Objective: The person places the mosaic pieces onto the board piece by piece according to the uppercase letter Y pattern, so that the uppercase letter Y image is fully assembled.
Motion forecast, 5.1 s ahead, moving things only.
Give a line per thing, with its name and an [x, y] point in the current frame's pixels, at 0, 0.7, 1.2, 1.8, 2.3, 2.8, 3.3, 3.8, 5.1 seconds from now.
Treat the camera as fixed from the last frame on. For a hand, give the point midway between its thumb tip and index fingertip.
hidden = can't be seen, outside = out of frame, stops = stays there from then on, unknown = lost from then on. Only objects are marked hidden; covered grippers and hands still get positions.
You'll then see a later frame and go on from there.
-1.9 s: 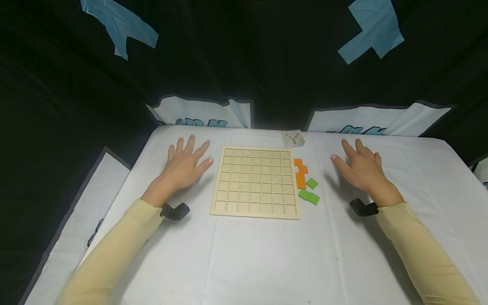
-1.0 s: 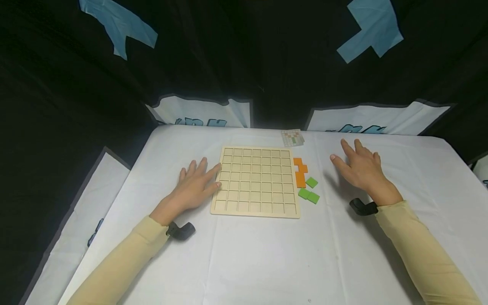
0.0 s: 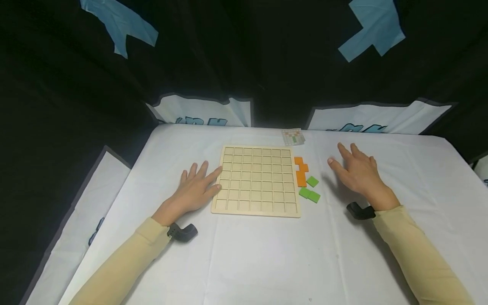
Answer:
green square mosaic tile: [313, 181] [313, 181] [313, 181] [313, 181] [311, 181] [311, 181] [312, 181] [312, 178] [282, 177]
right hand: [328, 152] [319, 159] [309, 168] [303, 179] [305, 182] [305, 182] [306, 181] [307, 178] [275, 176]

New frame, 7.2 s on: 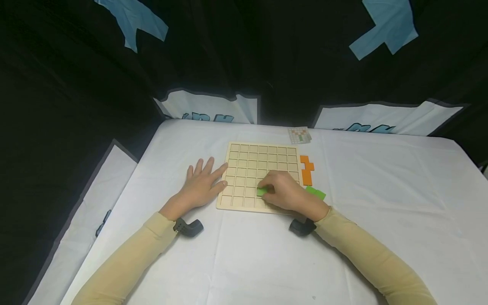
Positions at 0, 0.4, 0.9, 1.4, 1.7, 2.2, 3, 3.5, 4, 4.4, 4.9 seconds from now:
right hand: [256, 191] [255, 191] [255, 190] [254, 191] [254, 190] [256, 189] [291, 180] [314, 186] [312, 190] [311, 193] [311, 194]

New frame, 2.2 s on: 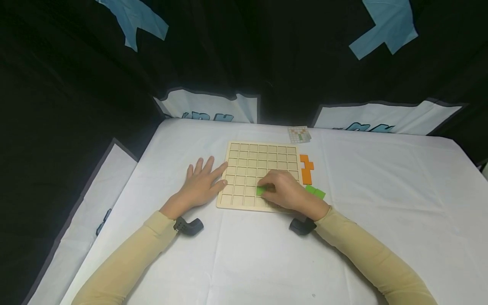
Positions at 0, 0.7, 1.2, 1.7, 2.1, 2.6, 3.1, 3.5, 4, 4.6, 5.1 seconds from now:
green square mosaic tile: [320, 194] [320, 194] [320, 194] [320, 194] [318, 194] [319, 194] [319, 195] [320, 195] [320, 193] [316, 188] [299, 183]
right hand: [256, 189] [291, 179] [314, 185] [312, 189] [310, 192] [311, 193] [311, 194] [312, 194] [313, 193] [309, 187] [291, 182]

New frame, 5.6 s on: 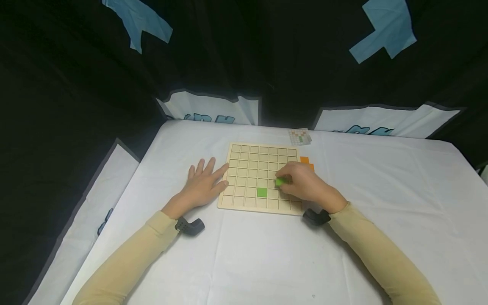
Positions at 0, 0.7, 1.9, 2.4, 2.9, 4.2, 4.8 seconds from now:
green square mosaic tile: [280, 181] [265, 180] stops
right hand: [273, 181] [259, 180] [256, 180] [255, 180] [263, 177] [303, 192] [305, 193]

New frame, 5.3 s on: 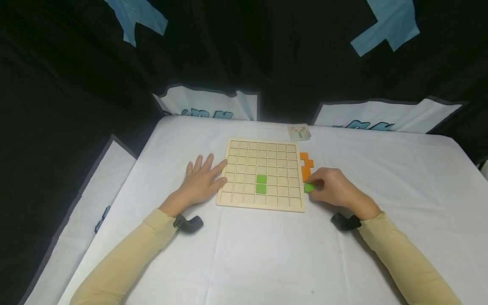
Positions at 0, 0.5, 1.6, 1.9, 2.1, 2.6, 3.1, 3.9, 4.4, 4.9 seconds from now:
green square mosaic tile: [309, 187] [308, 184] [282, 169] [277, 169] [274, 168] [266, 168] [263, 169] stops
right hand: [304, 188] [302, 185] [275, 170] [270, 168] [267, 168] [258, 169] stops

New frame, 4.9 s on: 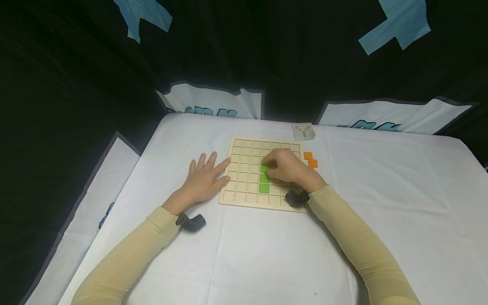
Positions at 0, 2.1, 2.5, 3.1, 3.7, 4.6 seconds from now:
orange square mosaic tile: [313, 163] [312, 163] [312, 162] [312, 163] [311, 162] [287, 160]
right hand: [259, 167] [307, 162] [306, 162] [307, 163] [306, 162] [281, 160]

